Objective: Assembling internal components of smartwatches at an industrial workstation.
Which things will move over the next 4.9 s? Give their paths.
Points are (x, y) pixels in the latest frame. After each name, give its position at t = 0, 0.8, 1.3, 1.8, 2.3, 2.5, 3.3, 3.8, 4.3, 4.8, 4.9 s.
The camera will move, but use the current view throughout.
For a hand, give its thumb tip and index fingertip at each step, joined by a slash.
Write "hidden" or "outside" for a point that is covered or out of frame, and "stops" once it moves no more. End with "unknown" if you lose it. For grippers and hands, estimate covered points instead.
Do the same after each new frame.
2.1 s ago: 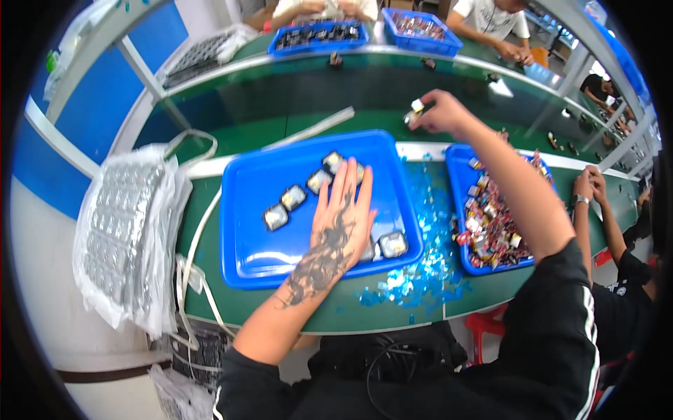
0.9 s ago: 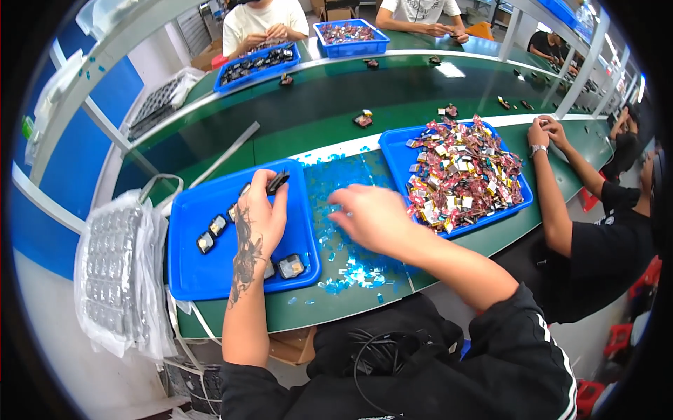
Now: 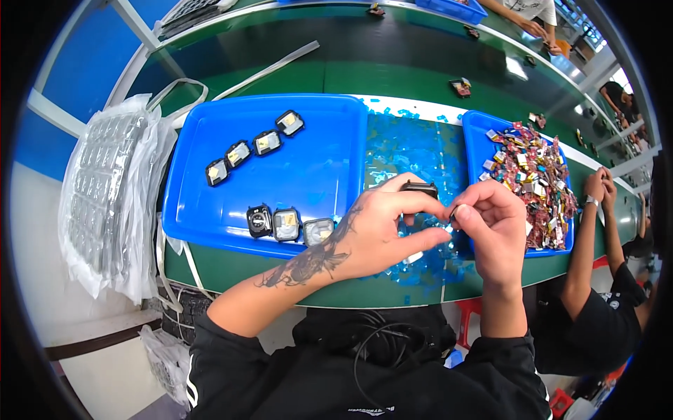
black smartwatch case: (419, 191) (409, 194) (409, 196) (409, 198) (417, 201) (417, 193) (430, 188) (432, 190) (435, 190) (425, 182) (424, 194)
red circuit board with battery: (454, 214) (435, 211) (435, 211) (434, 214) (435, 218) (445, 210) (425, 219) (424, 224) (431, 226) (438, 215) (436, 222)
left hand: (436, 240)/(442, 218) (429, 226)/(426, 222) (424, 227)/(425, 222) (427, 226)/(425, 222) (431, 230)/(434, 229) (415, 212)/(428, 179) (421, 214)/(432, 174) (420, 216)/(433, 179) (421, 210)/(430, 163) (415, 212)/(433, 186) (419, 217)/(432, 200)
right hand: (451, 215)/(457, 206) (442, 207)/(445, 201) (449, 200)/(456, 197) (445, 220)/(452, 217) (449, 215)/(444, 200) (467, 212)/(469, 201) (431, 203)/(435, 196) (430, 203)/(440, 203) (435, 206)/(458, 190) (438, 229)/(459, 207) (439, 239)/(458, 211)

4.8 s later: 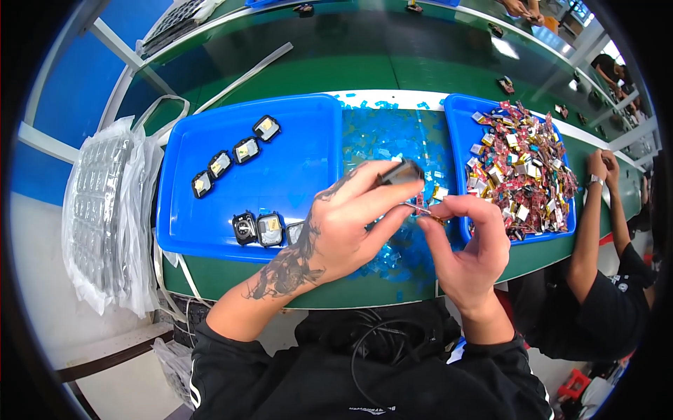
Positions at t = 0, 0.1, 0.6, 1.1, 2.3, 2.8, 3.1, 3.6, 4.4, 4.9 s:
black smartwatch case: (401, 175) (398, 189) (417, 209) (420, 202) (412, 203) (398, 204) (395, 207) (408, 210) (371, 110) (406, 66)
black smartwatch case: (266, 128) (266, 128) (266, 128) (266, 128) (266, 128) (266, 128) (266, 128) (266, 128) (266, 128) (283, 125)
red circuit board with battery: (423, 208) (419, 218) (437, 243) (448, 220) (423, 214) (405, 213) (399, 221) (413, 218) (371, 111) (406, 62)
left hand: (399, 206)/(415, 177) (403, 211)/(415, 192) (410, 240)/(421, 226) (412, 228)/(418, 216) (419, 223)/(423, 194) (419, 224)/(418, 169) (421, 225)/(421, 173) (422, 225)/(424, 176) (343, 144)/(336, 103) (282, 130)/(283, 114)
right hand: (425, 223)/(445, 198) (426, 234)/(444, 202) (438, 234)/(436, 225) (444, 212)/(440, 216) (436, 212)/(449, 204) (433, 208)/(451, 190) (434, 211)/(456, 182) (430, 215)/(452, 177) (412, 112)/(413, 86) (420, 64)/(427, 53)

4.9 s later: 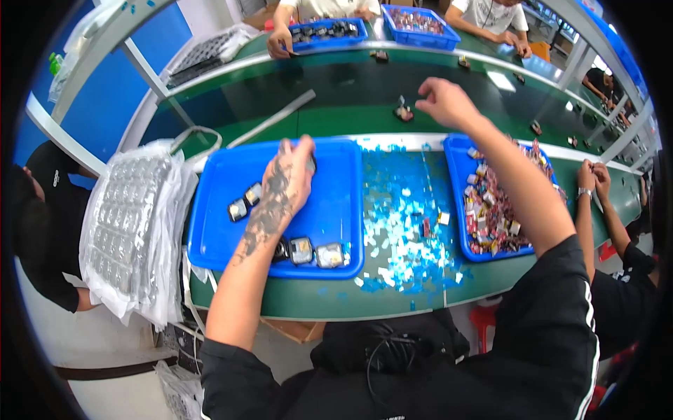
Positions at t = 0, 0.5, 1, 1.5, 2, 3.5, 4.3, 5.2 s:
black smartwatch case: (308, 164) (378, 177) (393, 195) (399, 207) (393, 200) (423, 208) (421, 219) (426, 216)
left hand: (306, 168)/(308, 154) (376, 164)/(381, 157) (421, 227)/(423, 215) (416, 231)/(414, 222) (413, 224)/(413, 214) (409, 230)/(415, 196) (412, 243)/(423, 227) (418, 241)/(427, 207)
right hand: (419, 110)/(425, 99) (423, 216)/(428, 207) (433, 211)/(430, 206) (423, 201)/(422, 206) (423, 219)/(421, 208) (425, 219)/(446, 222) (441, 236)/(444, 232) (428, 232)/(446, 221)

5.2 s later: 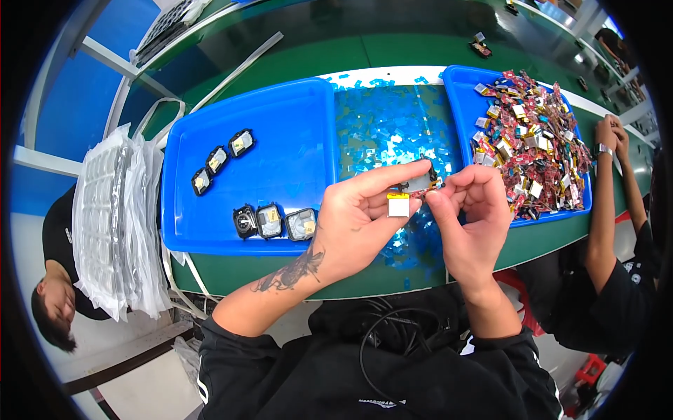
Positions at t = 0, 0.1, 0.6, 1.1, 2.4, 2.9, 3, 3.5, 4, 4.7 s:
black smartwatch case: (420, 183) (419, 183) (397, 179) (399, 38) (413, 27) stops
black smartwatch case: (301, 224) (301, 224) (301, 224) (312, 222) (376, 147) (369, 144) (371, 146) (395, 159) (406, 176) (407, 178)
red circuit board with battery: (416, 194) (415, 194) (389, 193) (395, 37) (411, 26) stops
red circuit board with battery: hidden hidden hidden hidden (514, 122) (561, 97) (554, 116) (428, 180) (435, 197) (430, 210)
left hand: (413, 208)/(425, 163) (417, 208)/(422, 163) (410, 196)/(404, 136) (307, 220)/(297, 205) (396, 165)/(406, 133) (395, 173)/(404, 154) (404, 181)/(406, 156) (419, 199)/(415, 191) (421, 214)/(420, 204) (423, 215)/(430, 208)
right hand: (428, 195)/(452, 181) (425, 195)/(450, 181) (419, 190)/(436, 152) (396, 46)/(409, 33) (518, 127)/(517, 121) (563, 102)/(566, 100) (557, 116)/(561, 115) (431, 179)/(435, 174) (442, 162)/(432, 139) (438, 200)/(431, 191)

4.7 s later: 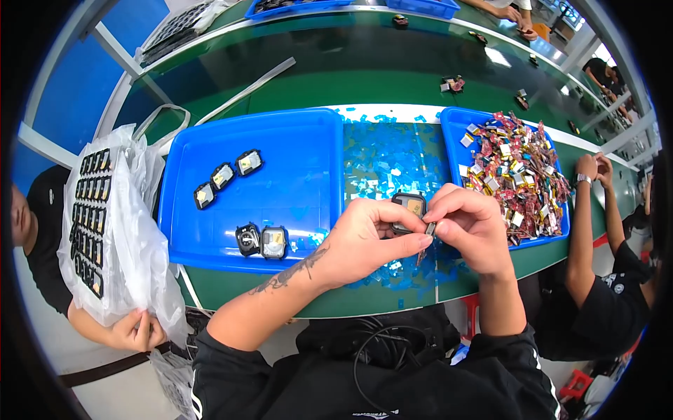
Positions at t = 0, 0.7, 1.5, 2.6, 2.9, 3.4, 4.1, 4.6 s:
black smartwatch case: (409, 208) (405, 195) (418, 195) (433, 204) (426, 210) (442, 209) (387, 107) (418, 87)
black smartwatch case: (248, 163) (248, 163) (248, 163) (248, 163) (248, 163) (248, 163) (248, 163) (304, 155)
red circuit board with battery: (427, 236) (404, 225) (413, 233) (450, 228) (443, 223) (448, 216) (388, 113) (416, 85)
left hand: (421, 240)/(426, 234) (403, 210)/(413, 182) (409, 222)/(417, 188) (411, 230)/(427, 208) (409, 237)/(418, 221) (401, 233)/(426, 194) (322, 174)/(325, 140) (310, 162)/(308, 144)
right hand: (435, 228)/(430, 220) (421, 209)/(425, 199) (418, 209)/(422, 204) (447, 223)/(446, 216) (435, 228)/(436, 219) (428, 221)/(443, 196) (415, 111)/(415, 89) (395, 84)/(401, 82)

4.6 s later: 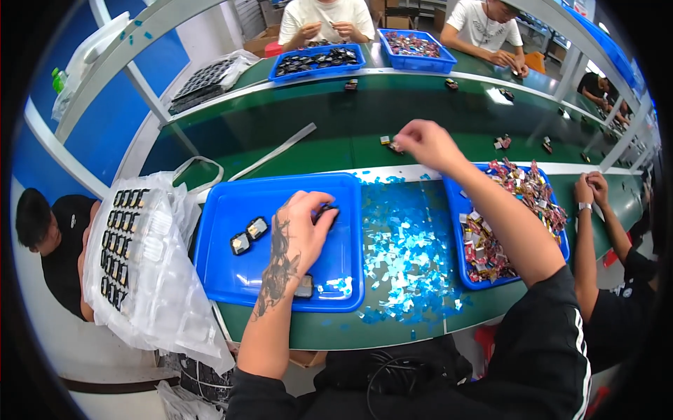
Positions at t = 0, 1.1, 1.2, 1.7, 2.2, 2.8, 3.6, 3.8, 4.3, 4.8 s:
black smartwatch case: (325, 213) (376, 238) (377, 238) (389, 238) (384, 242) (389, 251) (392, 254) (387, 250) (395, 241) (409, 239)
red circuit board with battery: hidden (503, 168) (519, 178) (428, 248) (416, 244) (422, 247) (422, 251) (420, 247) (431, 251) (418, 251)
left hand: (329, 218)/(327, 203) (383, 230)/(380, 218) (381, 231)/(381, 216) (424, 266)/(422, 250) (409, 256)/(409, 247) (418, 263)/(417, 256) (418, 265)/(417, 256) (415, 261)/(415, 254) (409, 253)/(411, 229) (405, 251)/(410, 218)
right hand: (397, 147)/(402, 144) (509, 178)/(508, 174) (518, 177)/(518, 175) (433, 242)/(434, 237) (420, 239)/(423, 235) (426, 246)/(428, 233) (428, 248)/(435, 245) (434, 256)/(439, 250) (450, 240)/(449, 237) (425, 253)/(425, 239)

